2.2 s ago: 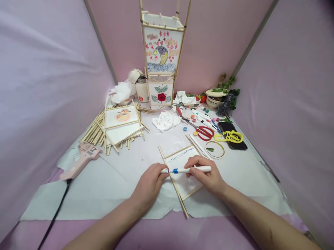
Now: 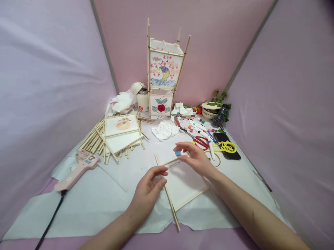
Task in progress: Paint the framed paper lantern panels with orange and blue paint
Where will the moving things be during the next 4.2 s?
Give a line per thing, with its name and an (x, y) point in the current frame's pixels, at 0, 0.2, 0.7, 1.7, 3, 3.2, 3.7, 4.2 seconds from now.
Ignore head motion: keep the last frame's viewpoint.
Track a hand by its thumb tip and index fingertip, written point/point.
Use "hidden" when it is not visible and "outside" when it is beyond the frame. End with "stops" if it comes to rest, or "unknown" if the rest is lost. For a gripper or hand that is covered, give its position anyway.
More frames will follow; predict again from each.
small blue paint pot with hinged lid: (178, 153) (167, 180) (164, 176) (168, 181) (170, 184) (171, 187) (174, 187) (175, 188)
left hand: (165, 179)/(168, 171) (166, 177)/(168, 167) (167, 179)/(164, 171) (169, 183)/(168, 177) (172, 189)/(172, 167) (172, 190)/(174, 170) (173, 190)/(172, 171) (174, 193)/(172, 172)
right hand: (178, 156)/(176, 146) (170, 183)/(166, 176) (171, 182)/(163, 178) (172, 178)/(167, 178) (173, 170)/(174, 167) (171, 171)/(175, 168) (175, 194)/(175, 186) (179, 190)/(179, 183)

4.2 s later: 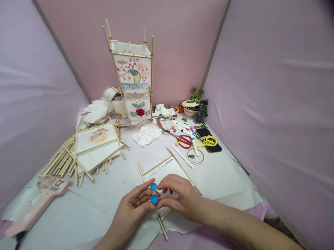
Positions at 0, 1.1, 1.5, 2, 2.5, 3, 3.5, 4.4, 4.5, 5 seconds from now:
small blue paint pot with hinged lid: (154, 199) (153, 197) (154, 197) (155, 198) (151, 194) (146, 186) (146, 176) (142, 180) stops
thin blue paintbrush: hidden (203, 126) (201, 129) (197, 143) (190, 156) (184, 160) (181, 159) (169, 162) (167, 166) (166, 166)
bamboo-framed paper panel with blue markings: (167, 183) (167, 183) (167, 183) (167, 183) (167, 183) (167, 183) (165, 185) (158, 185) stops
left hand: (156, 204)/(154, 181) (156, 202)/(153, 181) (156, 202)/(153, 181) (156, 203)/(154, 181) (152, 200)/(151, 179) (147, 190)/(145, 172) (148, 181)/(147, 165) (144, 185)/(145, 166) stops
right hand: (159, 200)/(159, 192) (202, 136)/(199, 132) (200, 136)/(195, 134) (207, 142)/(201, 145) (201, 150)/(198, 154) (192, 160)/(191, 162) (190, 162)/(188, 161) (167, 163)/(157, 166) (165, 167)/(154, 169) (163, 168)/(155, 170)

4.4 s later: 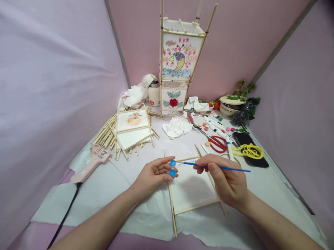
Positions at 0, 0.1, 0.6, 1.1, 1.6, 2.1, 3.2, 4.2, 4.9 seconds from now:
small blue paint pot with hinged lid: (172, 172) (172, 172) (173, 173) (173, 174) (174, 174) (174, 174) (174, 175) (167, 162) (167, 162)
thin blue paintbrush: (213, 167) (209, 170) (205, 169) (207, 167) (208, 166) (207, 166) (206, 166) (215, 173) (193, 185)
left hand: (174, 178)/(175, 159) (174, 179)/(175, 159) (174, 180)/(176, 160) (175, 181)/(176, 160) (175, 181)/(177, 161) (176, 182)/(177, 161) (176, 182)/(177, 162) (169, 166)/(167, 150) (169, 167)/(167, 151)
right hand: (209, 166)/(197, 166) (204, 169)/(193, 168) (201, 169)/(192, 169) (204, 167)/(193, 168) (205, 164)/(195, 167) (204, 163)/(195, 167) (205, 162)/(196, 166) (210, 171)/(207, 169) (187, 184)/(182, 182)

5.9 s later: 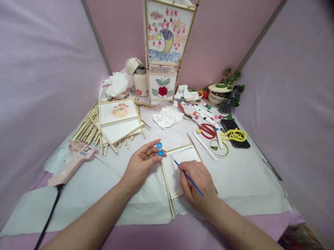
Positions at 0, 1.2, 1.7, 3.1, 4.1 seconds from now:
small blue paint pot with hinged lid: (161, 152) (161, 152) (161, 153) (163, 155) (171, 167)
thin blue paintbrush: (187, 176) (189, 174) (190, 174) (199, 167) (206, 172)
left hand: (163, 156)/(160, 141) (164, 156)/(160, 140) (164, 156)/(160, 141) (165, 159)/(162, 142) (173, 173)/(174, 153)
right hand: (182, 173)/(177, 172) (186, 171)/(182, 171) (187, 170)/(183, 169) (195, 166)/(190, 165) (199, 170)/(192, 169)

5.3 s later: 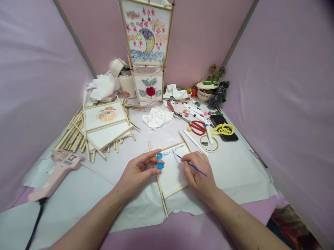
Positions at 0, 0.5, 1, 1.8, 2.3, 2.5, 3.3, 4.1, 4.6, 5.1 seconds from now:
thin blue paintbrush: (190, 165) (196, 161) (196, 160) (200, 157) (200, 157) (199, 157) (193, 176) (203, 157) (201, 155) (201, 156)
right hand: (186, 163)/(182, 163) (192, 159)/(188, 158) (191, 158)/(188, 158) (195, 153)/(192, 155) (195, 154)/(192, 156) (194, 154)/(192, 156) (187, 174)/(180, 172) (199, 153)/(196, 155) (197, 153)/(194, 155) (196, 153)/(193, 156)

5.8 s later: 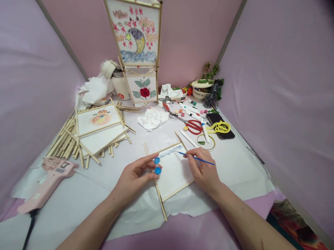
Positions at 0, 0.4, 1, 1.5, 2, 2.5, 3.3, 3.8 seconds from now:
right hand: (189, 155)/(186, 157) (192, 156)/(188, 158) (190, 158)/(186, 158) (189, 159)/(185, 161) (192, 156)/(189, 158) (195, 152)/(193, 154) (193, 155)/(190, 157) (188, 158)/(185, 160)

